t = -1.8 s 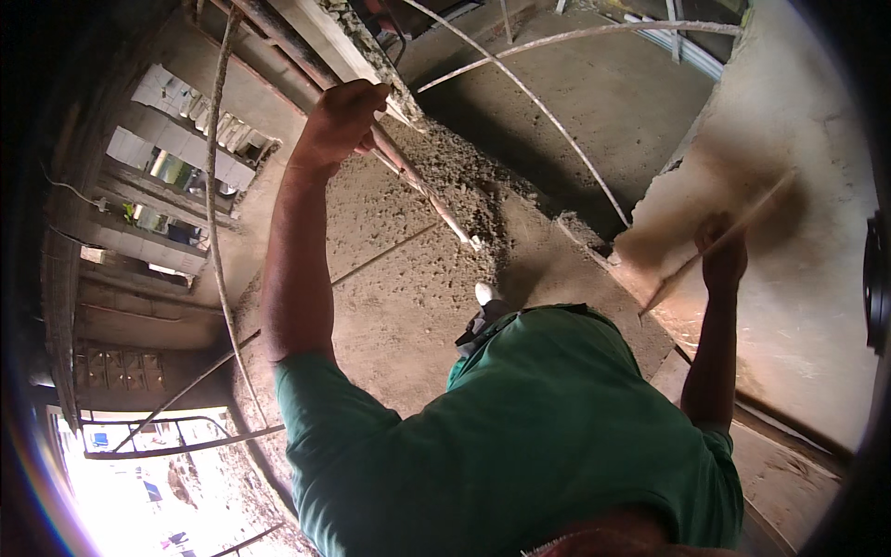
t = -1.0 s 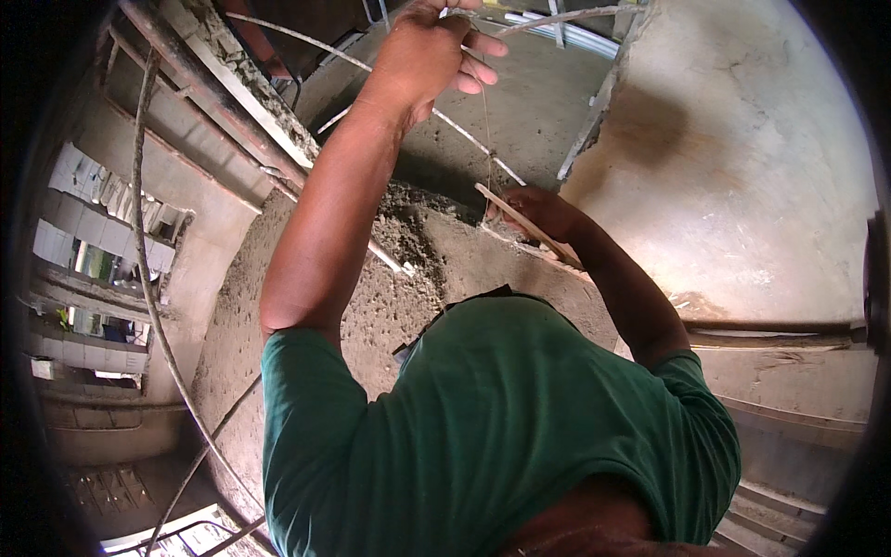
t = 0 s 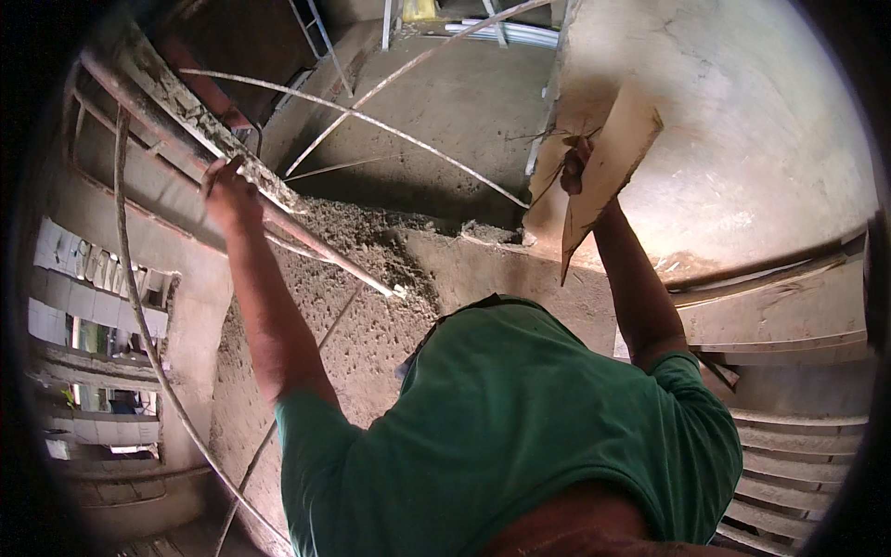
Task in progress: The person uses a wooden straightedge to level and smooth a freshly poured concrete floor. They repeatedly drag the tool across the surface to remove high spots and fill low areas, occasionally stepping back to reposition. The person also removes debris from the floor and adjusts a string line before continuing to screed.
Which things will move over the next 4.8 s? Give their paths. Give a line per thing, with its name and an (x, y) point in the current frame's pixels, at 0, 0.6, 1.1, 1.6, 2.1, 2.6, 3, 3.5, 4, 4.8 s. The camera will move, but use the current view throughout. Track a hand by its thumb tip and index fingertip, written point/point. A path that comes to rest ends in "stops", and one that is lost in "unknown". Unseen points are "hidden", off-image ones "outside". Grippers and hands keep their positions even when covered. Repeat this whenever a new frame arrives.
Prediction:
wooden straightedge board: (610, 170) (640, 153) (560, 158) (607, 159) (526, 157) (660, 156) (519, 214) (478, 135) (497, 140) (654, 8)
thin string line: (536, 174) (547, 157) (512, 152) (463, 119) (451, 112) (326, 157) (329, 189) (381, 149) (384, 133) (402, 82)
left hand: (233, 169)/(223, 160) (355, 198)/(340, 187) (493, 121)/(493, 131) (436, 99)/(438, 108) (415, 88)/(417, 90) (293, 114)/(285, 105) (317, 95)/(312, 82) (362, 94)/(368, 77) (368, 87)/(375, 67) (374, 129)/(381, 135)
right hand: (596, 146)/(566, 140) (571, 121)/(564, 128) (530, 138)/(518, 145) (551, 126)/(537, 128) (515, 143)/(509, 143) (616, 137)/(616, 143) (497, 185)/(490, 185) (423, 156)/(405, 145) (428, 156)/(416, 144) outside

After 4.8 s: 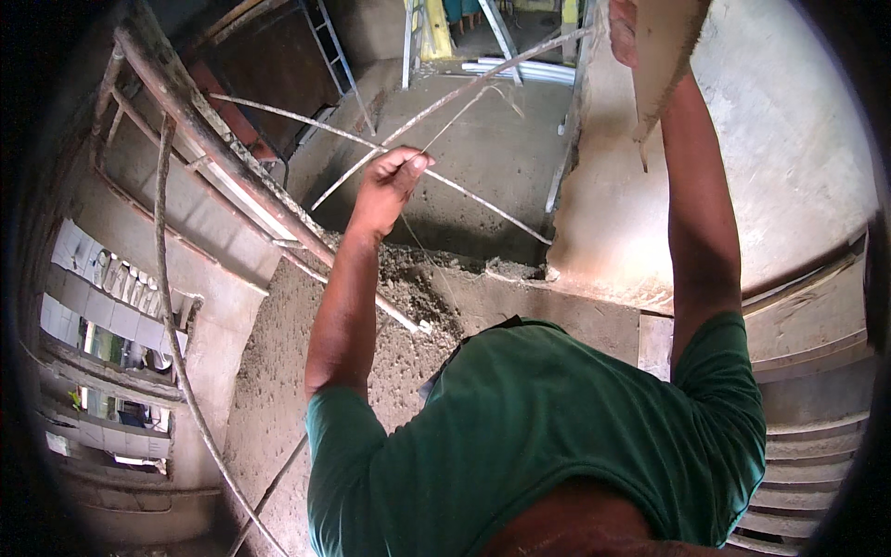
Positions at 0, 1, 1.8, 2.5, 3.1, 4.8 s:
wooden straightedge board: (663, 49) (627, 70) (541, 202) (577, 156) (573, 151) (695, 135)
thin string line: (452, 120) (508, 145) (502, 230) (520, 186) (527, 159) (503, 105)
left hand: (425, 162)/(430, 168) (520, 174)/(528, 176) (510, 189)/(519, 192) (510, 159)/(515, 167) (505, 166)/(495, 154) (332, 29)/(338, 28)
right hand: (635, 18)/(631, 26) (578, 27)/(566, 33) (530, 170)/(517, 160) (545, 157)/(537, 161) (547, 155)/(534, 154) (619, 107)/(621, 112)

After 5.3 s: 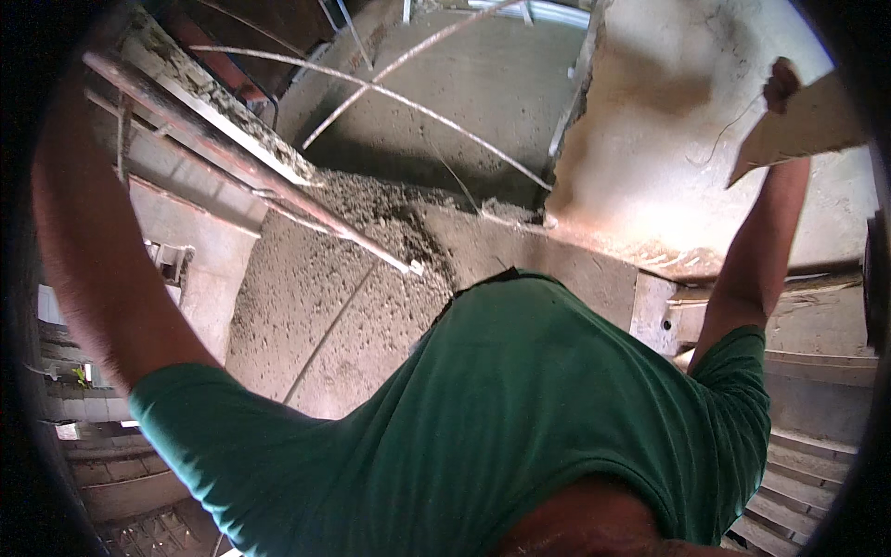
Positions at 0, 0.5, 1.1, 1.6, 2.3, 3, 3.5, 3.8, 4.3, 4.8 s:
wooden straightedge board: (800, 130) (834, 185) (796, 211) (761, 234) (678, 214) (657, 274) (644, 274) (638, 269) (648, 268) (644, 274)
thin string line: (445, 160) (427, 92) hidden hidden hidden outside hidden outside hidden hidden
right hand: (789, 72)/(786, 75) (833, 139)/(828, 148) (801, 170)/(801, 177) (775, 219)/(772, 226) (694, 226)/(691, 232) (660, 281)/(656, 288) (645, 301)/(644, 297) (641, 287)/(636, 287) (649, 283)/(646, 282) (645, 307)/(646, 304)

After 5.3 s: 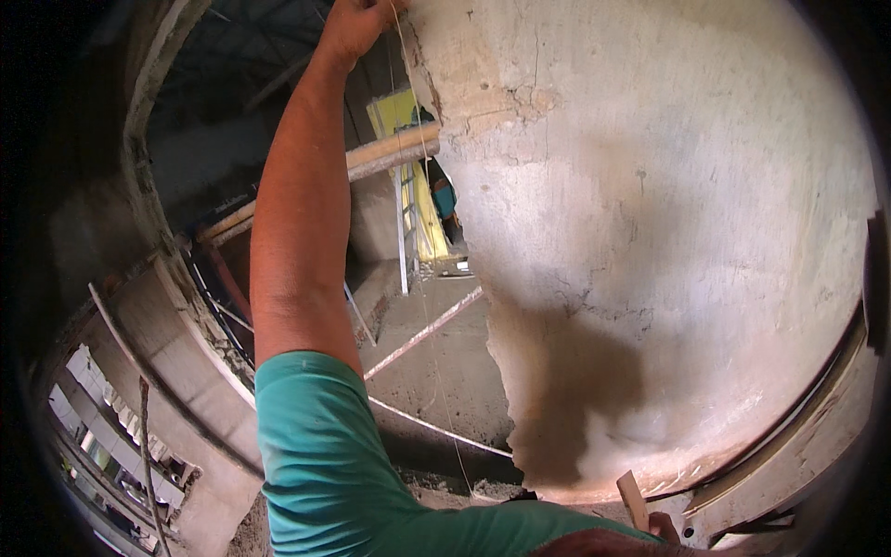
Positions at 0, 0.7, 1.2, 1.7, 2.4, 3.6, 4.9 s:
wooden straightedge board: (633, 501) (634, 504) (717, 407) (546, 226) (652, 95) (711, 483) outside
thin string line: (426, 174) (459, 151) (532, 194) (551, 152) (494, 113) (388, 493) (388, 493)
left hand: outside/(397, 6) (444, 32)/(429, 35) (503, 79)/(487, 60) (514, 127)/(507, 107) (442, 129)/(438, 133) (412, 545)/(408, 552) outside
right hand: (643, 534)/(645, 530) (640, 532)/(643, 528) (703, 329)/(696, 316) (545, 192)/(535, 202) (678, 53)/(688, 78) (708, 489)/(700, 504) outside

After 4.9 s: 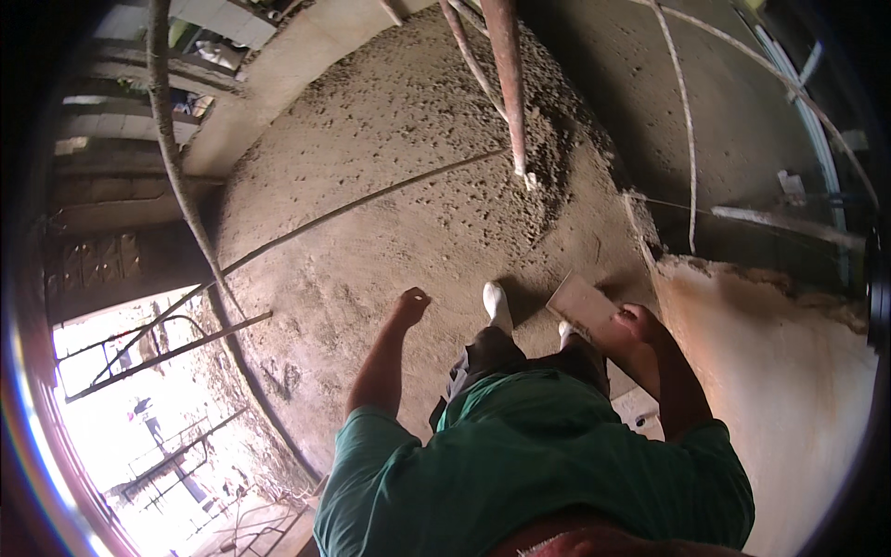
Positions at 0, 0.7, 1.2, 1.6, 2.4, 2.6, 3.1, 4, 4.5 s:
wooden straightedge board: (607, 331) (593, 280) (565, 310) (588, 315) (498, 209) (513, 222) (568, 217) (498, 211) (526, 269)
left hand: (431, 299)/(426, 298) (447, 182)/(441, 163) (406, 177)/(404, 163) (386, 163)/(377, 156) (417, 177)/(411, 167) (401, 177)/(396, 165) (426, 176)/(423, 168) (398, 179)/(392, 166) (404, 183)/(400, 171)
right hand: (617, 317)/(620, 315) (602, 263)/(604, 264) (580, 300)/(585, 305) (597, 302)/(604, 309) (502, 203)/(505, 204) (516, 217)/(520, 216) (576, 196)/(586, 198) (500, 208)/(506, 204) (529, 263)/(531, 267)

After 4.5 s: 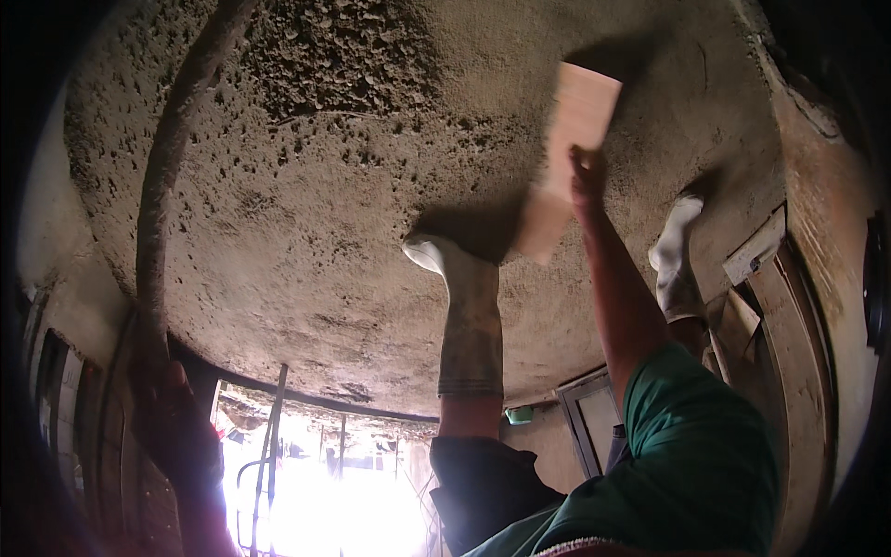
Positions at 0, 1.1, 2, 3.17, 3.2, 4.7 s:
wooden straightedge board: (568, 160) (604, 175) (714, 73) outside outside outside
left hand: (183, 384)/(151, 351) (193, 337)/(148, 307) (290, 30)/(248, 39) (334, 56)/(254, 93) (332, 62)/(253, 96) (327, 20)/(237, 56)
right hand: (569, 148)/(572, 148) (621, 160)/(627, 142) (720, 55)/(725, 40) unknown

